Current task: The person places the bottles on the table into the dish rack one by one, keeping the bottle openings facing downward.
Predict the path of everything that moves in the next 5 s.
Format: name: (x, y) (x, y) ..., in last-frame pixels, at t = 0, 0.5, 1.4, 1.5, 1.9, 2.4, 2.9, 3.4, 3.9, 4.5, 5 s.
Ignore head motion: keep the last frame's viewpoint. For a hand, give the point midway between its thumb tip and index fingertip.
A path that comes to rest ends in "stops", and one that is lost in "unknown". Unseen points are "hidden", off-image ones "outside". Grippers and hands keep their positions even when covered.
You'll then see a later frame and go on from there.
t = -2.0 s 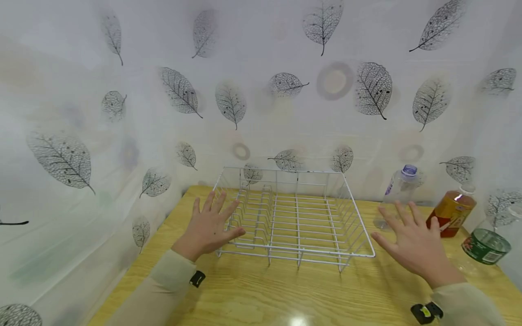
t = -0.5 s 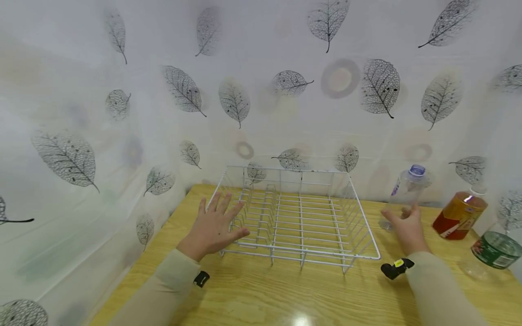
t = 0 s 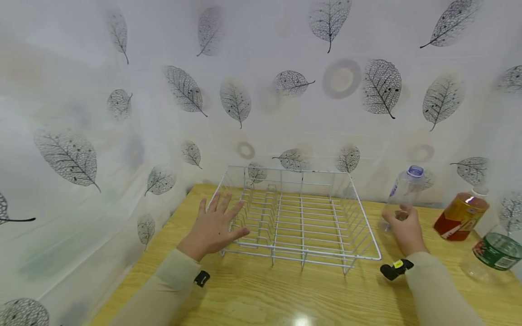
clear bottle with purple label: (402, 197) (396, 195) (335, 189) (327, 198) (308, 211) (301, 216) (301, 217) (305, 210) (312, 199) (324, 206) (328, 208)
right hand: (394, 208) (394, 208) (355, 204) (347, 207) (320, 215) (311, 220) (306, 220) (318, 201) (335, 190) (329, 196) (327, 198)

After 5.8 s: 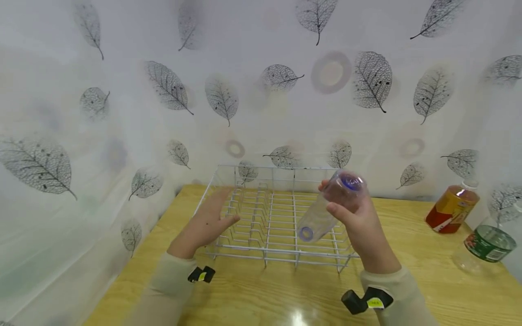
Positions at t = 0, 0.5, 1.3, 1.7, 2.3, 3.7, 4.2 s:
clear bottle with purple label: (328, 207) (328, 207) (332, 202) (321, 188) (295, 170) (285, 167) (283, 165)
left hand: (236, 202) (203, 202) (199, 205) stops
right hand: (330, 189) (330, 189) (341, 181) (327, 164) (299, 141) (287, 148) (290, 150)

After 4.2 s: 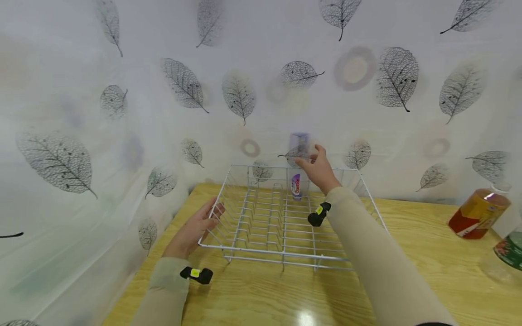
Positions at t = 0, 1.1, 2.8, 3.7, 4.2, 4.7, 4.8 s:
clear bottle with green label: (511, 251) (511, 251) (511, 251) outside (498, 235) (450, 211) (439, 210)
right hand: (307, 150) (380, 144) outside outside (481, 232) (436, 214) (426, 213)

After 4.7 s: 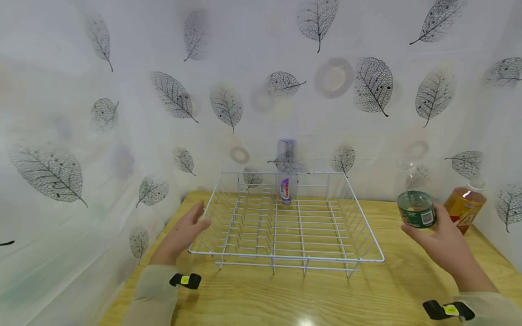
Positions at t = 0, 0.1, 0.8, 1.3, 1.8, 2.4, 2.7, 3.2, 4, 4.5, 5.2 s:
clear bottle with green label: (416, 207) (406, 206) (343, 210) (304, 220) (296, 221) (293, 211) (299, 208) (308, 212) (319, 209) (324, 206) (336, 200)
left hand: (206, 209) (208, 207) (257, 208) (293, 222) (289, 223) (287, 217) (295, 214) (306, 219) (273, 215) (230, 209) (207, 210)
right hand: (415, 213) (405, 212) (349, 215) (310, 220) (301, 221) (314, 196) (320, 187) (304, 197) (313, 193) (320, 189) (338, 180)

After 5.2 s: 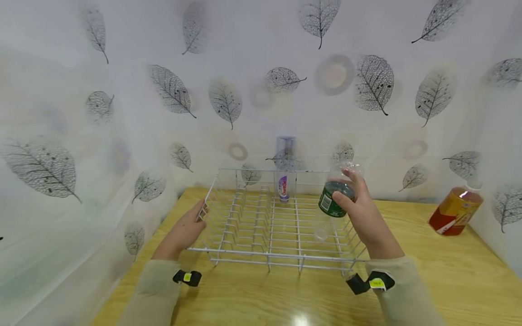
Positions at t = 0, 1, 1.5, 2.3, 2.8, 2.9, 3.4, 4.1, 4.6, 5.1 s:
clear bottle with green label: (336, 199) (309, 167) stops
right hand: (338, 178) (310, 152) (309, 155) (316, 155) (343, 145) (354, 144) (425, 165) (473, 214) (461, 216) unknown

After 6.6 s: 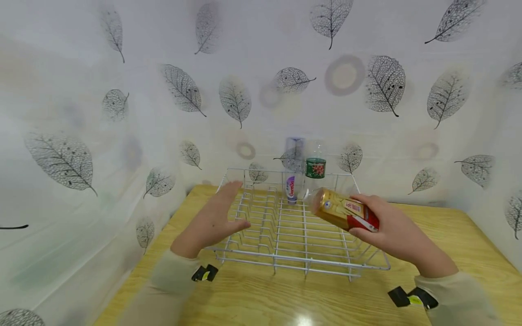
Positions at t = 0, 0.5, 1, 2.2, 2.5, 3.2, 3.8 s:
bottle with red and gold label: (343, 209) (301, 226) (302, 228) (311, 212) (315, 216) (326, 224) (336, 219)
left hand: (246, 202) (296, 224) (299, 228) (302, 219) (309, 222) (313, 227) (258, 210)
right hand: (351, 212) (312, 225) (305, 227) (322, 199) (317, 202) (314, 209) (326, 202)

